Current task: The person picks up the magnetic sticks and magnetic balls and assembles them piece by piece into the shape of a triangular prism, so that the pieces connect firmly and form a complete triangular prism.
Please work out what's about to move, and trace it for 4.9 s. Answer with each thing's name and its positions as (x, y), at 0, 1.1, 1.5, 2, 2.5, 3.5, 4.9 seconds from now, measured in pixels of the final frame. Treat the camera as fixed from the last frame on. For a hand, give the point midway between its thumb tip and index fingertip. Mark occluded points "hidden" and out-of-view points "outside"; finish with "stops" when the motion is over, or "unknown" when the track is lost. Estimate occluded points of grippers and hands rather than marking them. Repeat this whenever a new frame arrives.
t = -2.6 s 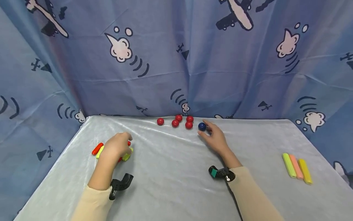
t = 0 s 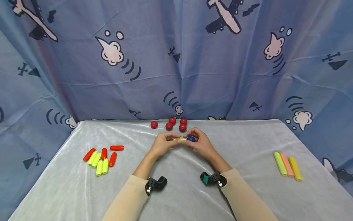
blue magnetic ball: (191, 139) (194, 139) (194, 138) (194, 138) (191, 151) (192, 151) (194, 155)
red magnetic ball: (154, 125) (154, 124) (159, 123) (174, 131) (178, 133) (179, 132) (197, 131)
short neon yellow magnetic stick: (180, 139) (181, 137) (181, 137) (182, 135) (184, 142) (185, 141) (195, 144)
short red magnetic stick: (117, 148) (117, 148) (117, 148) (117, 148) (117, 148) (128, 139) (186, 133)
left hand: (187, 139) (162, 123) (167, 122) (182, 129) (182, 130) (142, 139) (184, 128)
right hand: (190, 137) (189, 137) (189, 137) (189, 136) (187, 134) (189, 133) (196, 131)

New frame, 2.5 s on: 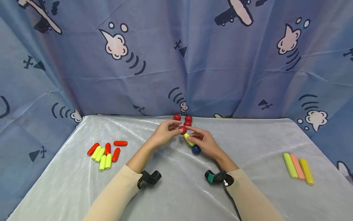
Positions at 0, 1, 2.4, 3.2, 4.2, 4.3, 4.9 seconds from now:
blue magnetic ball: (196, 149) (196, 149) (198, 153) (184, 149) (180, 149) stops
red magnetic ball: (182, 130) (183, 129) (202, 128) hidden (201, 143) stops
red magnetic ball: (173, 122) (173, 122) hidden (178, 120) (192, 122) stops
short neon yellow magnetic stick: (189, 139) (190, 139) (200, 142) (193, 143) (191, 146) stops
short red magnetic stick: (120, 143) (131, 135) (191, 131) (194, 127) (196, 132) stops
left hand: (186, 128) (145, 135) (189, 125) (186, 120) (190, 147) (189, 149) (129, 144)
right hand: (192, 132) (193, 131) (201, 129) (199, 129) (200, 125) stops

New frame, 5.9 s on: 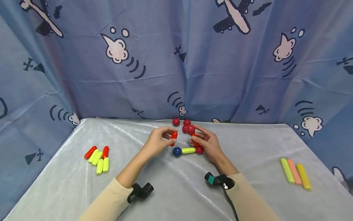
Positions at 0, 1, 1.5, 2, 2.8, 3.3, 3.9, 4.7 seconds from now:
blue magnetic ball: (177, 152) (177, 154) (175, 155) (168, 157) stops
red magnetic ball: (199, 150) (199, 150) (198, 156) (198, 154) (191, 157) stops
red magnetic ball: (191, 130) (187, 132) (185, 138) (181, 141) stops
short neon yellow magnetic stick: (189, 150) (188, 151) (186, 155) (183, 157) (179, 157) stops
short neon yellow magnetic stick: (106, 165) (106, 165) (106, 165) (106, 165) (109, 159) (125, 153) (166, 140) (167, 148)
short red magnetic stick: (195, 140) (193, 141) (192, 148) (191, 150) (185, 150) stops
short red magnetic stick: (173, 139) (182, 141) (180, 145) (175, 148) stops
left hand: (182, 136) (190, 142) (186, 145) (168, 154) (117, 159) (133, 153) (173, 140) (172, 149)
right hand: (199, 131) (195, 133) (193, 139) (192, 151) (187, 151) stops

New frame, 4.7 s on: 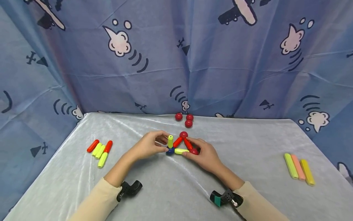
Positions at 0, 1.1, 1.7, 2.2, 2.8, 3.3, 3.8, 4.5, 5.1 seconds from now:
short neon yellow magnetic stick: (103, 160) (107, 157) (121, 144) stops
short red magnetic stick: (108, 146) (116, 142) (126, 129) (138, 125) (159, 126) (178, 124) (183, 127) stops
left hand: (175, 143) (119, 146) (130, 132) (144, 128) (166, 124) (186, 121) (191, 123) (190, 124) (180, 145)

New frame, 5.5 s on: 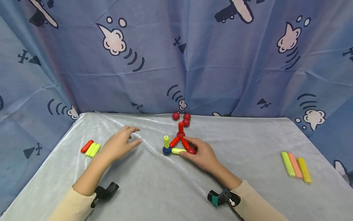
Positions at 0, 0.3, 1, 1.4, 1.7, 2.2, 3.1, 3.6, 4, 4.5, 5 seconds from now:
blue magnetic ball: (167, 150) (167, 148) (163, 142) (167, 141) (170, 140) (172, 138) (177, 134) stops
red magnetic ball: (191, 151) (192, 151) (174, 160) (169, 163) (167, 162) (167, 160) (164, 149) stops
red magnetic ball: (181, 135) (183, 135) (185, 142) (188, 150) stops
short neon yellow magnetic stick: (179, 151) (179, 150) (168, 150) (168, 151) (169, 149) (170, 147) (172, 140) stops
short neon yellow magnetic stick: (167, 142) (167, 140) (163, 134) (167, 133) (171, 132) (173, 131) (179, 126) stops
short neon yellow magnetic stick: (118, 142) (117, 141) (125, 142) (151, 142) (164, 151) (166, 151) (164, 141) stops
short red magnetic stick: (185, 144) (187, 144) (180, 151) (178, 156) (177, 157) (177, 155) (176, 150) stops
short red magnetic stick: (175, 142) (176, 141) (174, 142) (177, 145) (178, 146) (180, 146) (182, 141) stops
short red magnetic stick: (181, 127) (183, 127) (187, 134) (189, 141) stops
left hand: (148, 135) (128, 140) (134, 141) (160, 140) (173, 149) (174, 151) (168, 140) (179, 116) (185, 118) (180, 116) (187, 117)
right hand: (187, 145) (188, 144) (192, 140) (188, 146) (186, 151) (186, 150) (189, 149) (192, 147) (197, 131) (196, 126) (188, 134)

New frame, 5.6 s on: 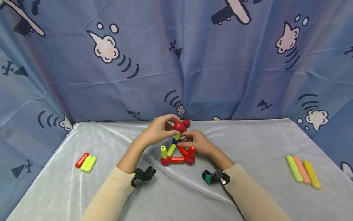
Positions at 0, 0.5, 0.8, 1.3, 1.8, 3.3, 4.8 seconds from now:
blue magnetic ball: (176, 141) (175, 141) (178, 137) (178, 144) (188, 153) (193, 158) (193, 158)
red magnetic ball: (165, 161) (165, 161) (164, 152) (156, 152) (165, 147) (171, 150) (171, 150)
red magnetic ball: (190, 160) (190, 160) (186, 157) (175, 167) (170, 170) (175, 174) (175, 174)
red magnetic ball: (178, 126) (177, 126) (181, 123) (180, 130) (190, 139) (196, 150) (196, 150)
red magnetic ball: (184, 129) (184, 129) (184, 129) (184, 129) (184, 129) (170, 135) (170, 135)
red magnetic ball: (186, 123) (186, 123) (186, 123) (186, 123) (186, 123) (186, 123) (186, 132)
short neon yellow magnetic stick: (172, 150) (172, 150) (172, 144) (168, 148) (176, 150) (182, 154) (182, 154)
short neon yellow magnetic stick: (177, 136) (177, 135) (180, 131) (180, 139) (189, 148) (194, 156) (194, 156)
short neon yellow magnetic stick: (164, 152) (164, 152) (162, 143) (157, 141) (163, 140) (170, 144) (170, 144)
short red magnetic stick: (178, 160) (178, 160) (174, 154) (165, 158) (167, 156) (172, 160) (172, 160)
short red magnetic stick: (183, 150) (183, 150) (182, 146) (178, 153) (179, 160) (185, 165) (185, 165)
short red magnetic stick: (192, 151) (192, 151) (187, 149) (176, 160) (170, 162) (176, 167) (176, 167)
left hand: (186, 128) (171, 135) (168, 149) (167, 149) (175, 144) (180, 148) (175, 147)
right hand: (183, 142) (182, 139) (185, 137) (185, 146) (197, 143) (177, 132) (191, 131)

